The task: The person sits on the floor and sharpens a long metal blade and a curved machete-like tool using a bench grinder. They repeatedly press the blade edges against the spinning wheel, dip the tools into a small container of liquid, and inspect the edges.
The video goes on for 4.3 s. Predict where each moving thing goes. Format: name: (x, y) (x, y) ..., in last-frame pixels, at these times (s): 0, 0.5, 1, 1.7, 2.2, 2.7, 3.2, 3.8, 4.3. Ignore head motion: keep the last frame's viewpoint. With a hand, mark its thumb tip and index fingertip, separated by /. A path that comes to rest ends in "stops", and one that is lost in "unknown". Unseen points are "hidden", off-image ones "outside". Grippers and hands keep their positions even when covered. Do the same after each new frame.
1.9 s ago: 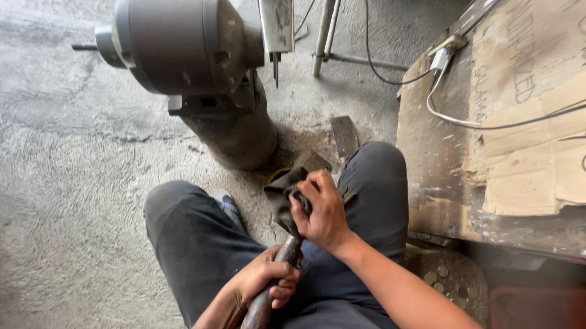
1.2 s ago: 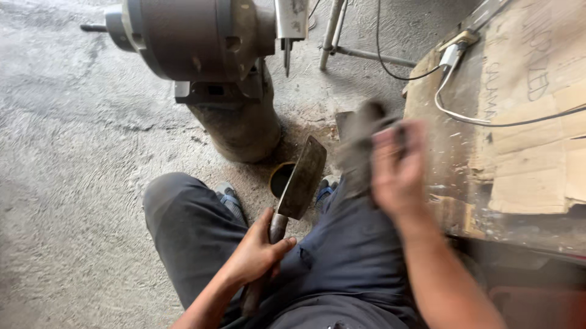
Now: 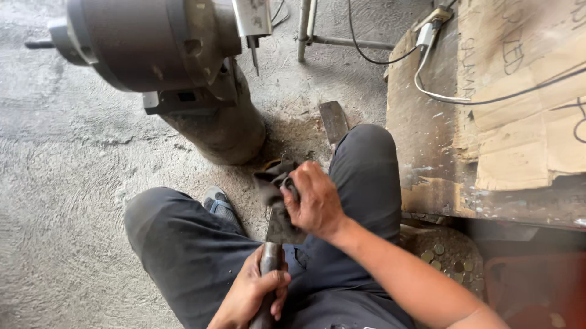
steel cleaver with wooden handle and hole in blade: (278, 232) (266, 228) (275, 221) (310, 126) (285, 79) (283, 64) (283, 59) (302, 121) (295, 131)
dark cloth rag: (277, 190) (384, 105) hidden hidden hidden hidden hidden hidden hidden
left hand: (289, 273)/(282, 260) (241, 301)/(254, 274) (251, 296)/(266, 270) (326, 195)/(321, 178) (308, 135)/(296, 125) (301, 117)/(296, 110) (287, 110)/(282, 109) (320, 178)/(304, 171) (320, 184)/(308, 174)
right hand: (282, 186)/(293, 177) (390, 100)/(405, 100) (379, 133)/(381, 134) (323, 68)/(317, 65) (280, 24)/(281, 20) (278, 10)/(279, 5) (285, 6)/(293, 4) (315, 62)/(299, 67) (299, 70)/(288, 68)

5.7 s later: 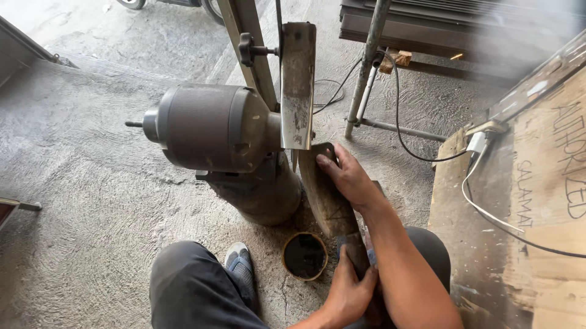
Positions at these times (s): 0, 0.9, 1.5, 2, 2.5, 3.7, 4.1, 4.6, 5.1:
steel cleaver with wooden handle and hole in blade: (339, 219) (305, 218) (307, 231) (311, 224) (310, 220) (313, 233) (306, 199) (308, 176) (310, 174)
left hand: (375, 266)/(361, 246) (323, 263)/(316, 246) (330, 280)/(318, 263) (334, 275)/(322, 256) (331, 266)/(320, 247) (334, 282)/(324, 268) (321, 234)/(314, 230) (324, 198)/(316, 198) (323, 200)/(316, 200)
right hand: (319, 156)/(325, 148) (319, 153)/(308, 170) (316, 165)/(308, 185) (317, 155)/(310, 172) (317, 157)/(310, 174) (320, 164)/(314, 186) (311, 149)/(309, 151) (320, 129)/(321, 121) (318, 133)/(318, 134)

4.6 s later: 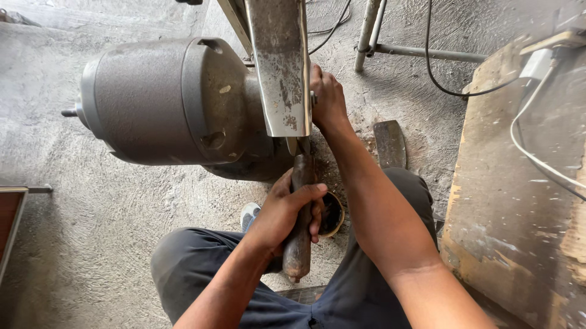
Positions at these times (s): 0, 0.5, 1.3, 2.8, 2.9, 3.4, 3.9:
steel cleaver with wooden handle and hole in blade: (303, 148) (304, 145) (306, 213) (316, 222) (317, 221) (314, 194) (321, 226)
left hand: (322, 187)/(313, 184) (322, 191)/(313, 189) (297, 270)/(277, 247) (350, 276)/(336, 261) (349, 274)/(337, 258) (342, 249)/(329, 236) (360, 280)/(345, 263)
right hand: (313, 78)/(313, 68) (311, 84)/(311, 85) (328, 146)/(295, 160) (310, 145)/(312, 149) (311, 142)/(312, 147) (315, 113)/(313, 132) (312, 151)/(315, 145)

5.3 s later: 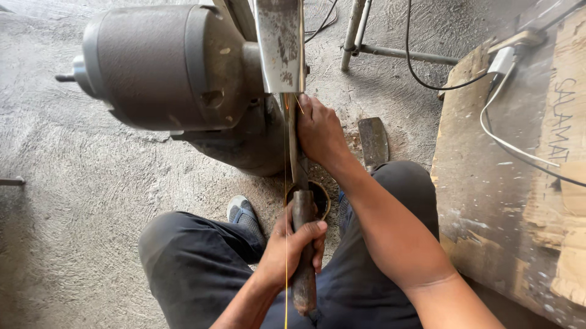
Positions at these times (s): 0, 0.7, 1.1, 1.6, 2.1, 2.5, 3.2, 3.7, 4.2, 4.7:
steel cleaver with wooden handle and hole in blade: (299, 174) (297, 181) (299, 183) (299, 145) (308, 186) (303, 162) (303, 157) (309, 191) (297, 179) (301, 177)
left hand: (324, 224)/(314, 214) (286, 237)/(268, 218) (320, 229)/(308, 209) (323, 185)/(315, 177) (336, 237)/(326, 227) (329, 208)/(319, 202) (326, 201)/(318, 197) (311, 238)/(294, 223) (280, 232)/(261, 214) (297, 230)/(275, 204)
right hand: (305, 99)/(301, 117) (328, 116)/(293, 127) (311, 108)/(290, 128) (306, 81)/(300, 96) (308, 111)/(312, 121) (309, 92)/(307, 106) (305, 89)/(306, 97) (324, 127)/(295, 141) (336, 118)/(307, 122) (323, 114)/(290, 126)

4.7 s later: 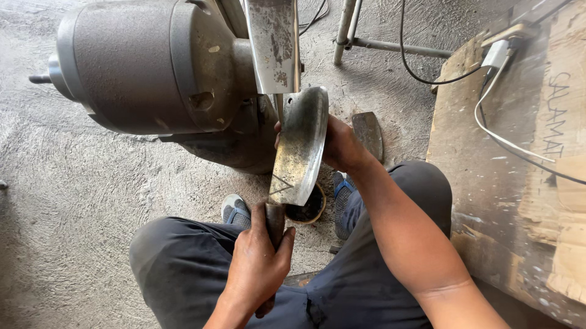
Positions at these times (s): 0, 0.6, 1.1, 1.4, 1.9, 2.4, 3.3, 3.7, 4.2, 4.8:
steel cleaver with wooden handle and hole in blade: (293, 175) (297, 177) (293, 162) (292, 172) (297, 174) (306, 189) (304, 183) (299, 178) (293, 171) (294, 128)
left hand: (291, 231)/(267, 204) (293, 235)/(273, 212) (313, 210)/(306, 198) (314, 223)/(305, 210) (320, 223)/(311, 213) (336, 237)/(325, 221) (322, 226)/(305, 217) (285, 236)/(264, 208) (315, 217)/(307, 207) (311, 146)/(307, 143)
right hand: (315, 108)/(280, 121) (321, 113)/(287, 123) (300, 82)/(289, 103) (298, 98)/(293, 109) (297, 91)/(292, 110) (299, 114)/(302, 112) (304, 109)/(283, 130) (332, 107)/(286, 118) (301, 98)/(290, 118) (302, 48)/(294, 68)

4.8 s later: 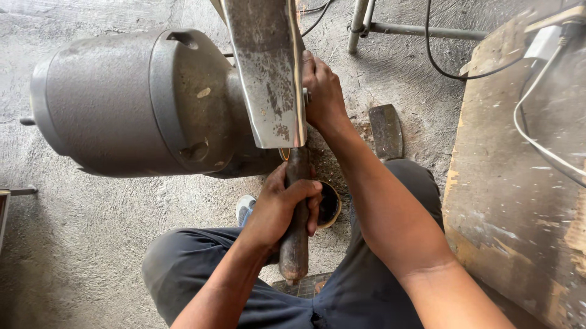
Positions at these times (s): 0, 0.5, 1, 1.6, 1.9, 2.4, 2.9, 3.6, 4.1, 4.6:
steel cleaver with wooden handle and hole in blade: (299, 151) (298, 146) (299, 138) (296, 173) (303, 202) (305, 191) (299, 155) (300, 189) (304, 141) (300, 137)
left hand: (316, 183)/(312, 176) (315, 188)/(311, 181) (316, 176)/(311, 173) (316, 236)/(312, 221) (317, 263)/(302, 245) (298, 258)/(274, 220) (320, 205)/(314, 191) (324, 250)/(318, 235) (323, 187)/(317, 181) (321, 193)/(311, 189)
right hand: (306, 55)/(298, 75) (311, 61)/(301, 83) (309, 51)/(307, 60) (297, 108)/(301, 102) (311, 130)/(290, 145) (333, 119)/(292, 130) (295, 92)/(297, 83) (308, 108)/(306, 118) (313, 57)/(306, 83) (312, 64)/(307, 87)

